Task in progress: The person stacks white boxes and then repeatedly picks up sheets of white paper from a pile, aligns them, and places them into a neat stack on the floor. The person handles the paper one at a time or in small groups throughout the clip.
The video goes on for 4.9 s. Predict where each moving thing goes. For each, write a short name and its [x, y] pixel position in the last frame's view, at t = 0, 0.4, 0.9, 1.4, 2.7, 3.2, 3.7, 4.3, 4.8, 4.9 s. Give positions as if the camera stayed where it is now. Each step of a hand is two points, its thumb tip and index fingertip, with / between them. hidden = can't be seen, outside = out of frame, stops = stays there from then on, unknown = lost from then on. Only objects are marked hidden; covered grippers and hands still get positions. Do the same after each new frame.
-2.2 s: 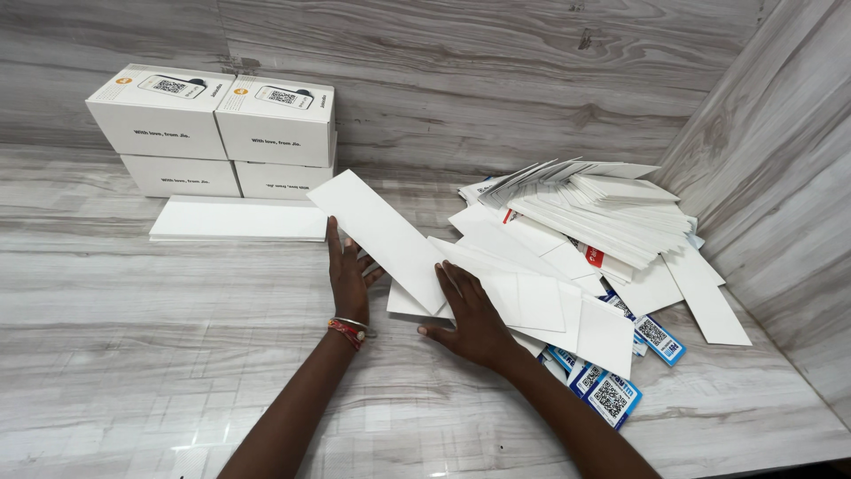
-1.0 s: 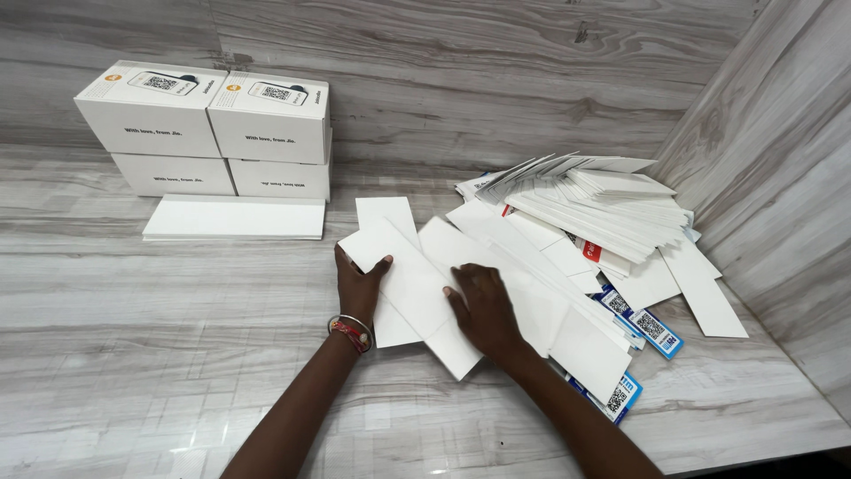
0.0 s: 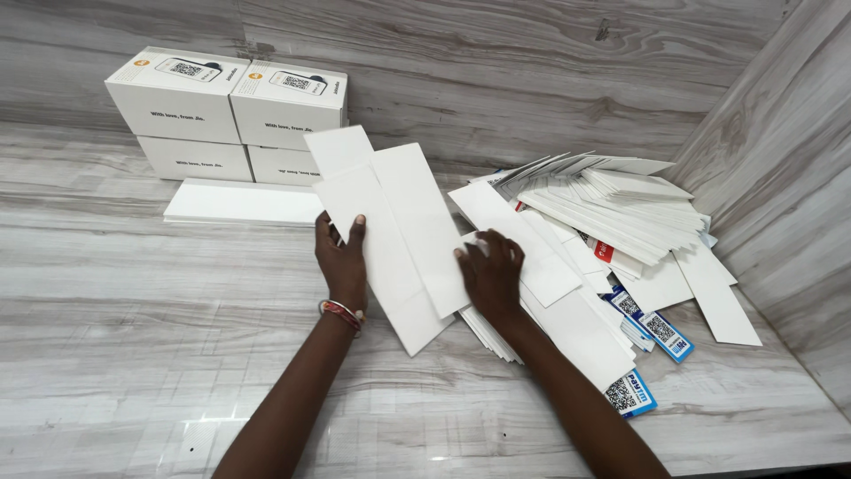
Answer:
bunch of white paper strips: [392, 242] [425, 222] [430, 248] [359, 205] [245, 209] stops
bunch of white paper strips: [521, 245] [521, 245] [521, 245] [521, 245] [521, 245] [493, 272] [439, 290] [431, 311] [396, 264] [388, 247]
left hand: [363, 217]/[345, 207] [397, 225]/[385, 215] [412, 284]/[396, 270] [374, 251]/[352, 228] [279, 248]/[276, 230] [416, 285]/[401, 259] [427, 294]/[393, 247] [418, 285]/[384, 244] [386, 254]/[317, 214] [385, 243]/[346, 210]
right hand: [460, 256]/[470, 248] [442, 270]/[455, 244] [435, 295]/[445, 278] [416, 265]/[420, 263] [331, 237]/[328, 212] [482, 321]/[512, 285] [514, 327]/[556, 299] [491, 323]/[533, 295] [437, 292]/[466, 249] [436, 298]/[449, 261]

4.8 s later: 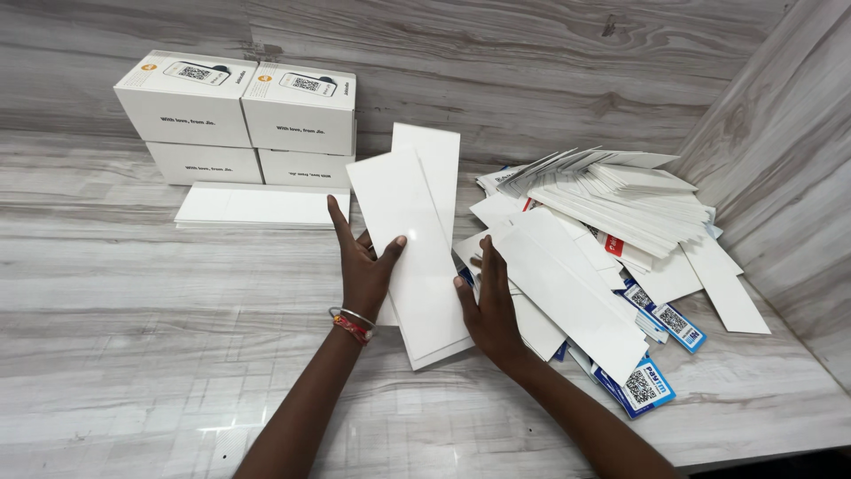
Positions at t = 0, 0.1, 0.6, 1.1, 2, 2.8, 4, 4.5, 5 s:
bunch of white paper strips: [415, 253] [407, 236] [474, 225] [452, 215] [252, 197] [235, 188] [251, 196] stops
bunch of white paper strips: hidden hidden [564, 283] [564, 283] [564, 283] [564, 283] [408, 289] [418, 290] [401, 281]
left hand: [404, 243]/[332, 203] [404, 231]/[363, 198] [438, 256]/[420, 235] [433, 261]/[415, 246] [253, 242]/[202, 218] [276, 234]/[255, 207] [397, 261]/[380, 248] [404, 267]/[383, 249] [384, 250]/[375, 238]
right hand: [457, 279]/[485, 236] [455, 285]/[466, 248] [465, 279]/[471, 259] [467, 274]/[466, 264] [316, 206]/[315, 210] [325, 222]/[304, 197] [491, 269]/[524, 242] [409, 334]/[411, 290] [464, 288]/[470, 257]

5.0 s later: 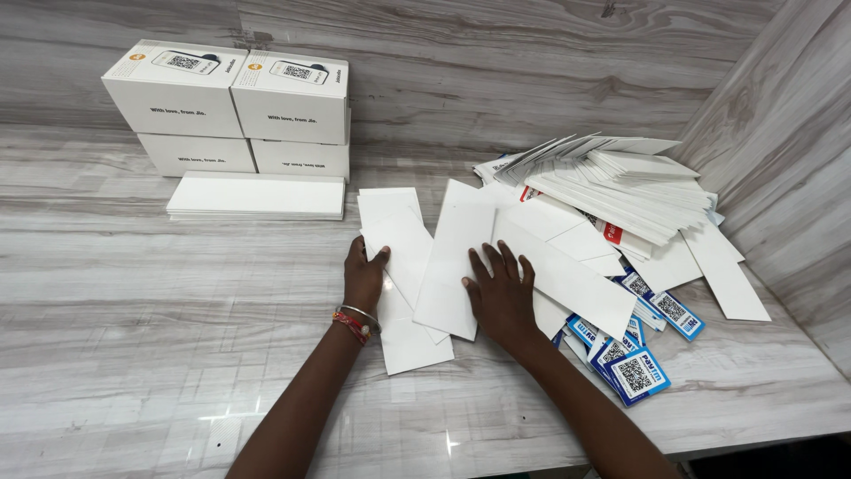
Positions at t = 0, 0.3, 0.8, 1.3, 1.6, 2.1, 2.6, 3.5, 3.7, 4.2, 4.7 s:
bunch of white paper strips: [404, 277] [371, 247] [440, 244] [416, 226] [359, 192] [256, 190] [243, 187] [252, 192] stops
bunch of white paper strips: [456, 259] [478, 255] [491, 244] [491, 244] [491, 244] [491, 244] [491, 244] [477, 247] [467, 252] [393, 250] [417, 260]
left hand: [387, 246]/[378, 234] [334, 209]/[341, 222] [409, 246]/[405, 230] [409, 242]/[395, 230] [365, 210]/[360, 207] [227, 224]/[221, 223] [237, 223]/[221, 216] [440, 284]/[427, 239] [433, 273]/[416, 232] [374, 251]/[361, 233] [381, 249]/[385, 256]
right hand: [467, 283]/[473, 253] [490, 268]/[497, 242] [439, 299]/[455, 256] [440, 292]/[441, 267] [427, 254]/[427, 239] [328, 207]/[325, 208] [315, 209]/[315, 212] [541, 288]/[569, 272] [472, 297]/[505, 270] [456, 290]/[483, 236] [430, 307]/[433, 280]

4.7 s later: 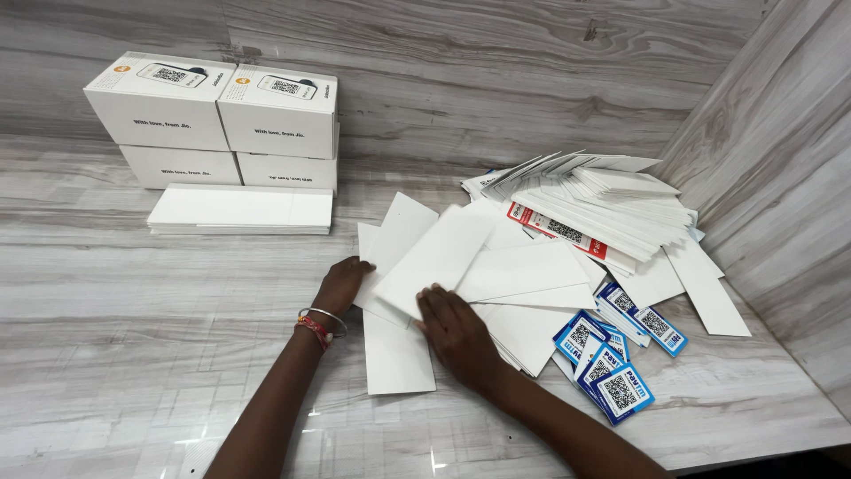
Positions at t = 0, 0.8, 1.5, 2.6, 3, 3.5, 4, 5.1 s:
bunch of white paper strips: [406, 277] [432, 205] [445, 218] [436, 236] [412, 227] [220, 207] [228, 201] [234, 207]
left hand: [370, 265]/[373, 272] [400, 246]/[390, 221] [423, 284]/[402, 250] [420, 285]/[403, 258] [409, 279]/[382, 243] [218, 247]/[195, 242] [224, 245]/[217, 243] [404, 285]/[397, 282]
right hand: [419, 325]/[423, 297] [439, 304]/[462, 256] [440, 304]/[461, 265] [447, 294]/[449, 288] [435, 284]/[431, 276] [342, 224]/[333, 224] [291, 223]/[287, 224] [521, 275]/[535, 261]

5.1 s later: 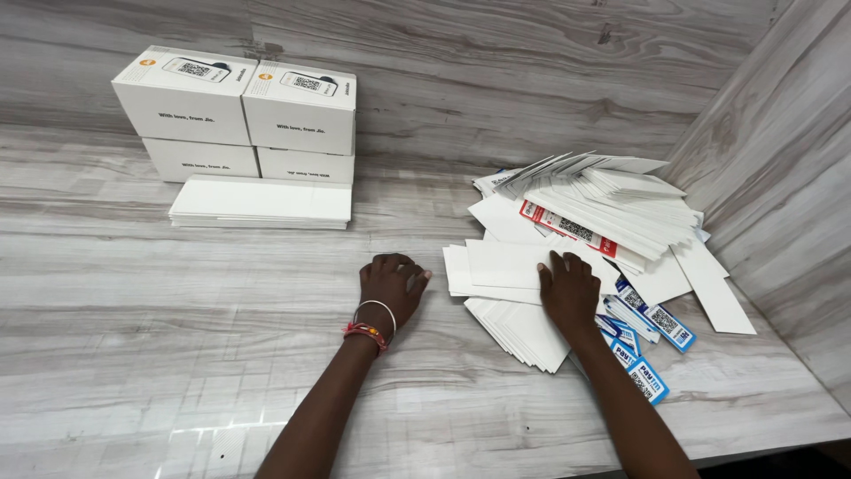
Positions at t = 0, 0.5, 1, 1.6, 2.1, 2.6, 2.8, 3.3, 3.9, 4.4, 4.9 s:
bunch of white paper strips: [525, 271] [455, 259] [434, 246] [428, 219] [447, 214] [438, 214] [395, 199] [257, 194] [259, 190] [264, 191] [265, 197]
left hand: [427, 276]/[420, 273] [404, 244]/[395, 241] [391, 229]/[378, 215] [443, 262]/[410, 208] [418, 238]/[415, 219] [423, 242]/[414, 228] [400, 230]/[393, 215] [368, 261]/[357, 245] [382, 262]/[375, 250] [378, 260]/[371, 251] [395, 269]/[389, 255]
right hand: [541, 267]/[554, 252] [491, 283]/[506, 251] [476, 298]/[479, 266] [467, 281]/[476, 254] [427, 271]/[437, 251] [434, 272]/[448, 246] [444, 264]/[444, 259] [359, 223]/[355, 212] [321, 216]/[321, 220] [329, 220]/[326, 218] [389, 244]/[385, 214]

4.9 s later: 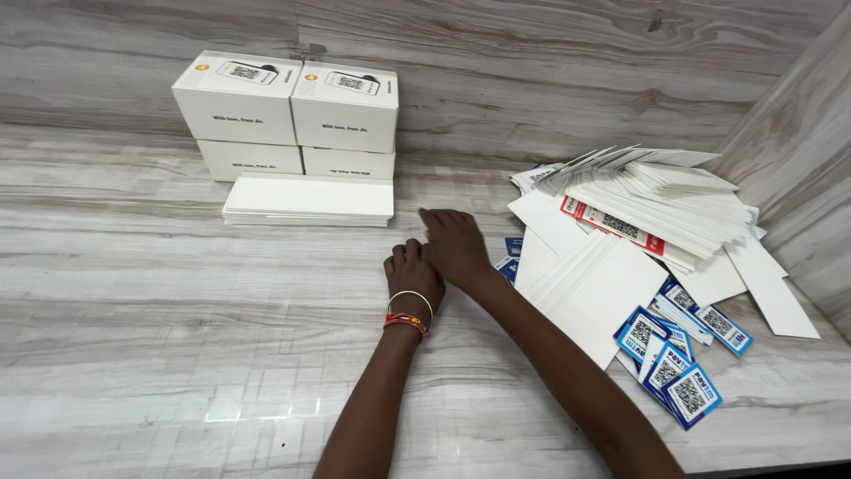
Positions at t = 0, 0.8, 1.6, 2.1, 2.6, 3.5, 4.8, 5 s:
bunch of white paper strips: hidden [538, 307] [500, 294] [495, 291] [481, 286] [499, 241] [314, 190] [308, 190]
left hand: [433, 269]/[428, 255] [524, 321]/[500, 288] [482, 288]/[456, 256] [483, 285]/[454, 246] [457, 260]/[443, 239] [477, 247]/[460, 240] [447, 265]/[430, 251] [454, 260]/[429, 256]
right hand: [429, 243]/[425, 213] [505, 250]/[511, 237] [481, 269]/[477, 254] [562, 256]/[598, 260] [493, 269]/[495, 247] [499, 271]/[501, 272] [371, 210]/[369, 212] [358, 212]/[356, 215]

